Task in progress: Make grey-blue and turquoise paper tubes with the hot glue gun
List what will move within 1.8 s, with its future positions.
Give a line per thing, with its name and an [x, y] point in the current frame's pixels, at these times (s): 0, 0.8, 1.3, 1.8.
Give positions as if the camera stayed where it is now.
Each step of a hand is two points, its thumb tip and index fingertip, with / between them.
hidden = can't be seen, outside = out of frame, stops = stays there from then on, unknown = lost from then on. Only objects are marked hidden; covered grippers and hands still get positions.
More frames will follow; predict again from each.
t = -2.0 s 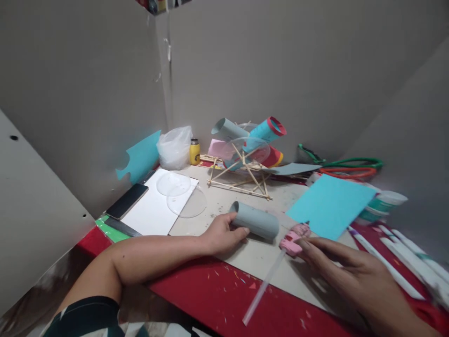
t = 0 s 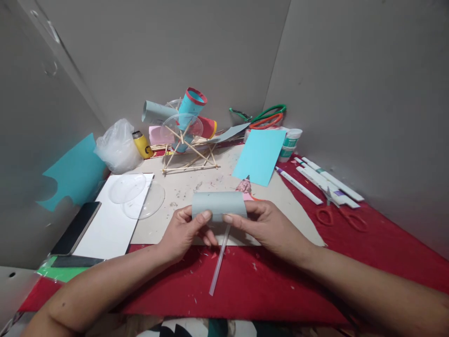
grey-blue paper tube: [219, 206] [177, 173] [149, 167] [133, 164]
pink hot glue gun: [246, 192] [246, 192] [244, 200] [272, 156]
left hand: [211, 211]/[214, 220] [154, 172]/[158, 173] unknown
right hand: [223, 217]/[219, 220] [247, 191]/[241, 190] [253, 208]/[254, 207] [282, 162]/[261, 155]

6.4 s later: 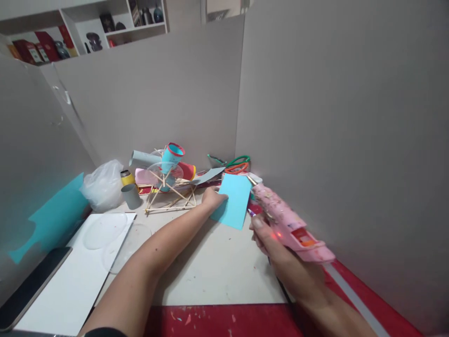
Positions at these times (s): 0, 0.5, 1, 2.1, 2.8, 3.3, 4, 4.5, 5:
pink hot glue gun: [288, 223] [240, 217] hidden [239, 230] stops
turquoise paper sheet: [233, 199] [179, 219] [162, 243] [183, 281] [186, 294] [181, 287] [186, 293] [192, 285] [188, 274]
left hand: [226, 191]/[222, 189] [172, 220]/[171, 210] [150, 249]/[152, 241] [163, 269]/[171, 259] [168, 292]/[182, 274] [167, 272]/[175, 264] [170, 277]/[178, 271] [172, 280]/[169, 297] [158, 265]/[169, 294]
right hand: [252, 218]/[253, 223] [231, 226]/[233, 228] unknown

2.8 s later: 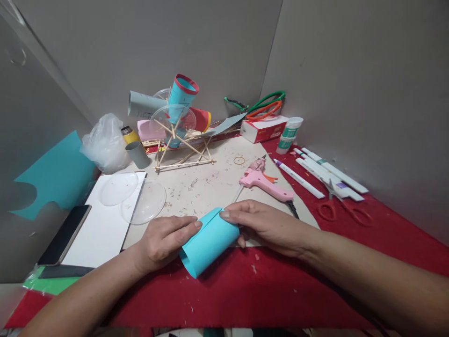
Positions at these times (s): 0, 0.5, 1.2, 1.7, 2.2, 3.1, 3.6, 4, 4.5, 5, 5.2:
turquoise paper sheet: [210, 242] [204, 236] [208, 240] [215, 235] [212, 226] [221, 272] [205, 244] [212, 247] [219, 205] [207, 210] [206, 211]
left hand: [189, 241]/[203, 224] [186, 224]/[194, 216] [190, 228]/[198, 222] [194, 231]/[191, 245] [177, 219]/[190, 242] [191, 256]/[203, 239] [175, 247]/[192, 231] [186, 250]/[199, 241] [183, 216]/[188, 205] [189, 220]/[203, 223] [189, 217]/[200, 223]
right hand: [219, 213]/[232, 232] [233, 218]/[220, 218] [226, 219]/[217, 210] [217, 231]/[229, 234] unknown

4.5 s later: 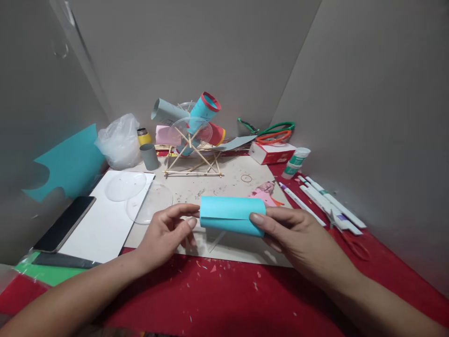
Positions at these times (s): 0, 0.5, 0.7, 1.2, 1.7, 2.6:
turquoise paper sheet: [232, 215] [220, 218] stops
left hand: [196, 220]/[200, 211] [203, 225]/[212, 231] [202, 222]/[210, 230] [204, 223]/[213, 231] stops
right hand: [250, 215]/[265, 238] [234, 227]/[257, 252] [236, 223]/[257, 252] [239, 220]/[246, 226] [237, 223]/[246, 230] [235, 224]/[254, 246]

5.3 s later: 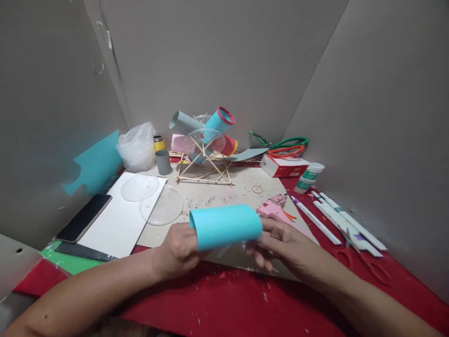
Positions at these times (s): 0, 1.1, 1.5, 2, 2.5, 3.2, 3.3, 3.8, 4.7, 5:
turquoise paper sheet: [225, 227] [216, 217] [211, 218] [207, 220] [203, 219] [205, 217] [205, 217] [204, 213] [220, 225] [223, 225]
left hand: [210, 237]/[210, 243] [214, 230]/[209, 243] [210, 223]/[210, 230] [208, 229]/[205, 237] [207, 226]/[203, 233] [209, 227]/[203, 235] [209, 225]/[204, 234] [204, 216]/[204, 222] [216, 232]/[213, 241] [218, 234]/[217, 242]
right hand: [247, 236]/[233, 230] [248, 233]/[242, 228] [253, 236]/[245, 230] [254, 231]/[247, 225] [255, 230]/[247, 224] [253, 231]/[245, 228] [253, 231]/[245, 229] [256, 226]/[245, 225] [247, 229]/[255, 256] [242, 243]/[255, 266]

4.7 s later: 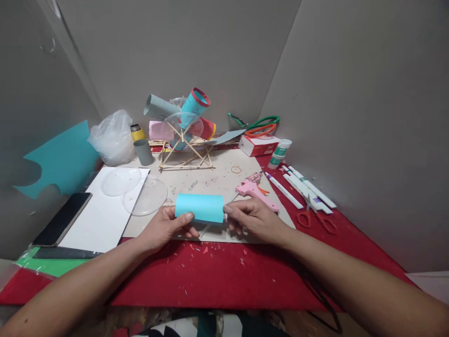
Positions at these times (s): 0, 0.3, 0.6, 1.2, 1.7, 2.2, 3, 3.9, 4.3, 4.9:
turquoise paper sheet: [199, 208] [201, 208] [203, 210] [203, 213] [210, 207] [216, 207] [210, 228] [211, 235] [220, 241] [223, 234]
left hand: [195, 215]/[194, 223] [198, 216]/[198, 224] [199, 218]/[200, 225] [196, 217]/[201, 222] [195, 216]/[198, 213] [192, 215]/[196, 213] [190, 225]/[205, 220] [192, 227]/[204, 222] [200, 233]/[210, 232] [199, 228]/[195, 237]
right hand: [222, 207]/[232, 230] [218, 221]/[231, 239] [216, 225]/[235, 240] [214, 229]/[234, 236] [220, 217]/[237, 228] [228, 207]/[247, 218] [220, 221]/[248, 239] [222, 221]/[211, 211] [223, 227]/[217, 233] [224, 227]/[225, 233]

